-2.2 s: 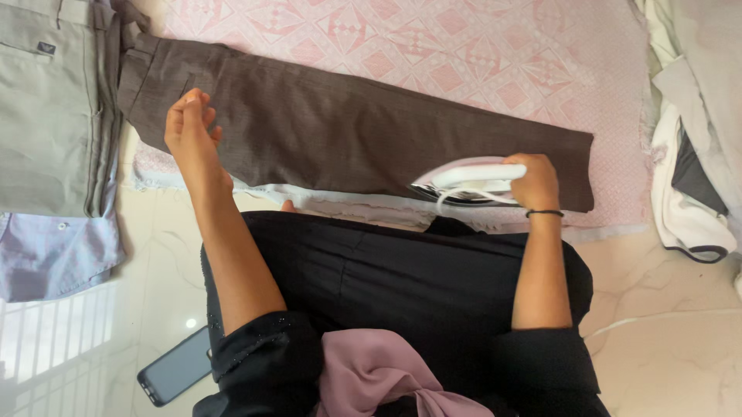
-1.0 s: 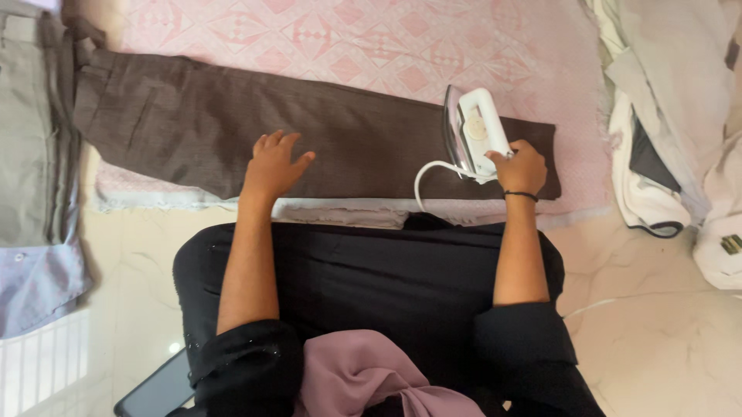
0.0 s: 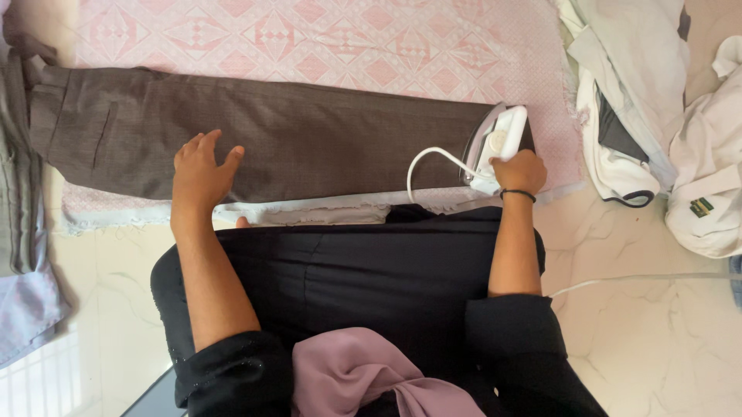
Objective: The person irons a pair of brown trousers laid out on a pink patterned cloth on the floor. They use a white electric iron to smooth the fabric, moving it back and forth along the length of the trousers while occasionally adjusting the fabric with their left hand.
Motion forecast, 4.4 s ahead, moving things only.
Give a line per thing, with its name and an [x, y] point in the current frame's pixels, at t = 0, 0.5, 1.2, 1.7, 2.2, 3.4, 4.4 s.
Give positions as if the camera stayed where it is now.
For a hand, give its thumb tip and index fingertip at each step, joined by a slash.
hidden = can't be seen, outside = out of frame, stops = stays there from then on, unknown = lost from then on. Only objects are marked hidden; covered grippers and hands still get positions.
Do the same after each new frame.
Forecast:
white electric iron: [495, 147] [431, 138] [365, 123] [322, 134] [289, 171] [254, 190] [264, 151]
left hand: [242, 153]/[218, 135] [222, 156]/[195, 138] [208, 155]/[181, 140] [138, 144]/[123, 141] [71, 149]/[76, 138] [81, 142]/[84, 131] [141, 133]/[144, 127]
right hand: [489, 162]/[511, 165] [429, 161]/[448, 163] [374, 143]/[392, 134] [341, 152]/[350, 124] [314, 190]/[314, 161] [279, 219]/[286, 185] [281, 169]/[294, 138]

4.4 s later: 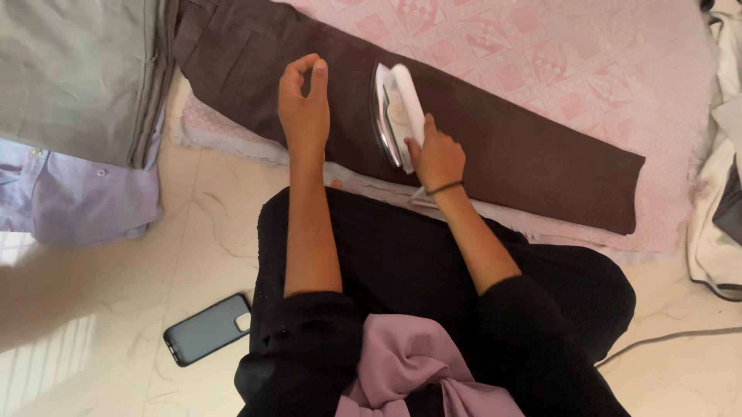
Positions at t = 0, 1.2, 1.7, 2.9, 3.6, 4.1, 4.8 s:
white electric iron: [397, 116] [477, 158] [505, 162] [577, 165] [606, 191] [615, 169] [556, 153]
left hand: [322, 63]/[319, 59] [386, 96]/[370, 79] [391, 106]/[373, 85] [387, 107]/[372, 83] [382, 106]/[364, 85] [383, 105]/[365, 84] [378, 100]/[360, 77]
right hand: [406, 139]/[429, 113] [481, 183]/[508, 168] [504, 187]/[528, 176] [573, 185]/[589, 190] [596, 211]/[611, 219] [611, 186]/[628, 191] [548, 173]/[565, 175]

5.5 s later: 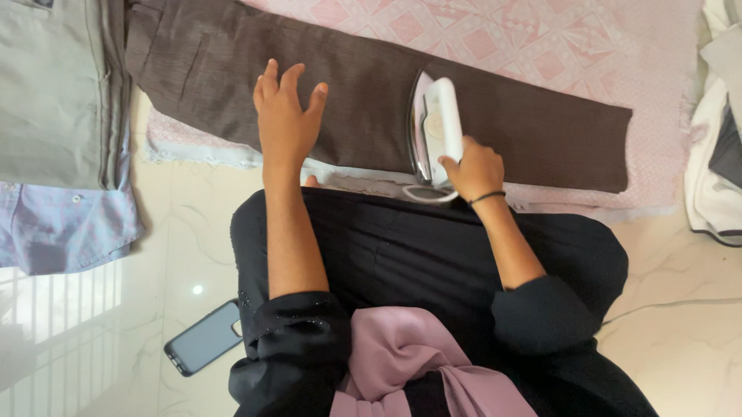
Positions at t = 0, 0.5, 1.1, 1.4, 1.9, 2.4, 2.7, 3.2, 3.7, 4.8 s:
white electric iron: [435, 130] [379, 93] [316, 76] [336, 142] [302, 73] [355, 130] [379, 98] [428, 91] [478, 132] [543, 158]
left hand: [324, 90]/[300, 68] [315, 89]/[290, 66] [248, 73]/[227, 56] [230, 69]/[218, 59] [244, 68]/[232, 57] [298, 81]/[285, 65] [347, 101]/[328, 80] [356, 105]/[335, 82] [346, 95]/[327, 73] [368, 120]/[350, 96]
right hand: [439, 159]/[455, 150] [392, 117]/[405, 106] [332, 99]/[348, 88] [354, 176]/[369, 151] [314, 99]/[331, 86] [371, 153]/[386, 132] [386, 122]/[401, 108] [433, 114]/[450, 105] [485, 155]/[502, 150] [538, 180]/[553, 184]

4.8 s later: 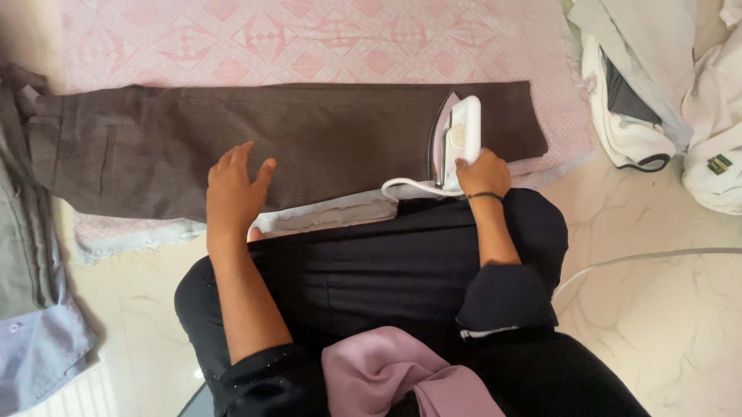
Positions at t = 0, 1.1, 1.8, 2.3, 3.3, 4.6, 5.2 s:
white electric iron: [457, 142] [503, 109] [426, 109] [367, 141] [300, 179] [241, 183] [242, 145]
left hand: [272, 163]/[249, 145] [267, 165]/[243, 149] [263, 168]/[237, 148] [250, 165]/[219, 145] [155, 168]/[132, 160] [96, 193]/[98, 180] [131, 177]/[127, 167]
right hand: [459, 163]/[474, 163] [504, 124]/[522, 126] [433, 128]/[452, 120] [382, 161]/[398, 145] [328, 190]/[327, 162] [262, 202]/[270, 170] [258, 163]/[277, 148]

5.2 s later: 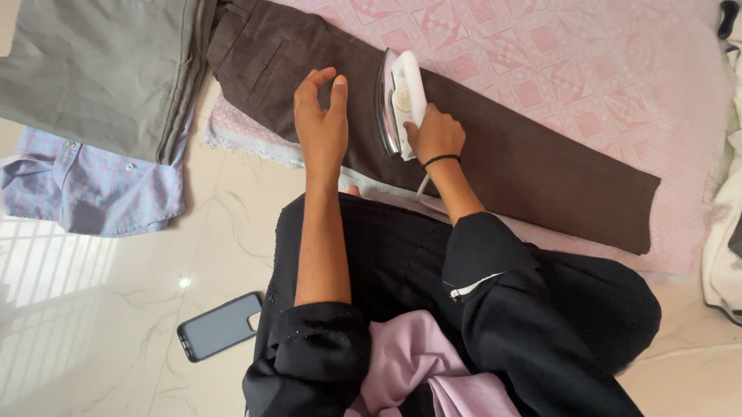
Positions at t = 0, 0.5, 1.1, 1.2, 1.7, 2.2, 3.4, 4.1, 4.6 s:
white electric iron: [401, 103] [436, 178] [476, 178] [480, 180] [518, 176] [553, 154] [600, 198] [624, 200] [588, 176]
left hand: [338, 81]/[331, 72] [362, 83]/[357, 74] [382, 91]/[374, 81] [385, 90]/[376, 81] [388, 91]/[379, 82] [394, 93]/[384, 84] [405, 104]/[392, 93] [394, 101]/[379, 88] [388, 98]/[373, 86]
right hand: [405, 125]/[426, 120] [441, 204]/[464, 185] [478, 202]/[499, 193] [484, 205]/[504, 198] [517, 199]/[535, 196] [548, 170]/[568, 176] [589, 207]/[608, 219] [613, 214]/[652, 212] [593, 198]/[628, 170]

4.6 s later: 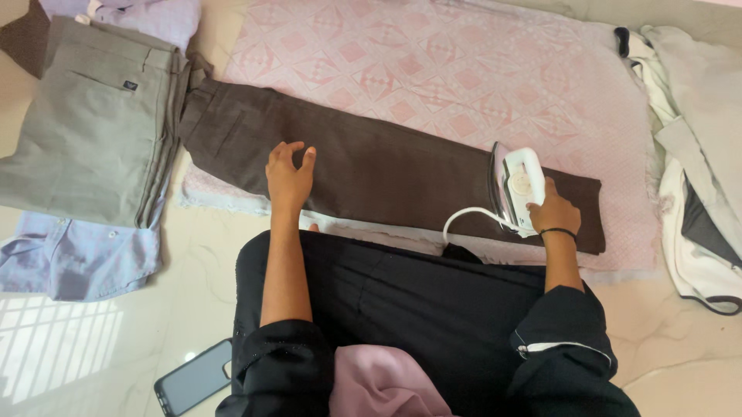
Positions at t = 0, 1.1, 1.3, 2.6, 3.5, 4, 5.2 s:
white electric iron: [517, 189] [401, 185] [387, 189] [327, 155] [348, 189] [388, 154] [461, 205]
left hand: [312, 151]/[301, 145] [278, 142]/[273, 136] [250, 146]/[250, 140] [228, 153]/[235, 147] [244, 151]/[250, 146] [377, 210]/[366, 189] [392, 217]/[383, 191]
right hand: [527, 207]/[548, 177] [414, 196]/[422, 165] [400, 204]/[406, 173] [338, 171]/[344, 137] [360, 208]/[368, 175] [395, 169]/[408, 140] [465, 222]/[483, 200]

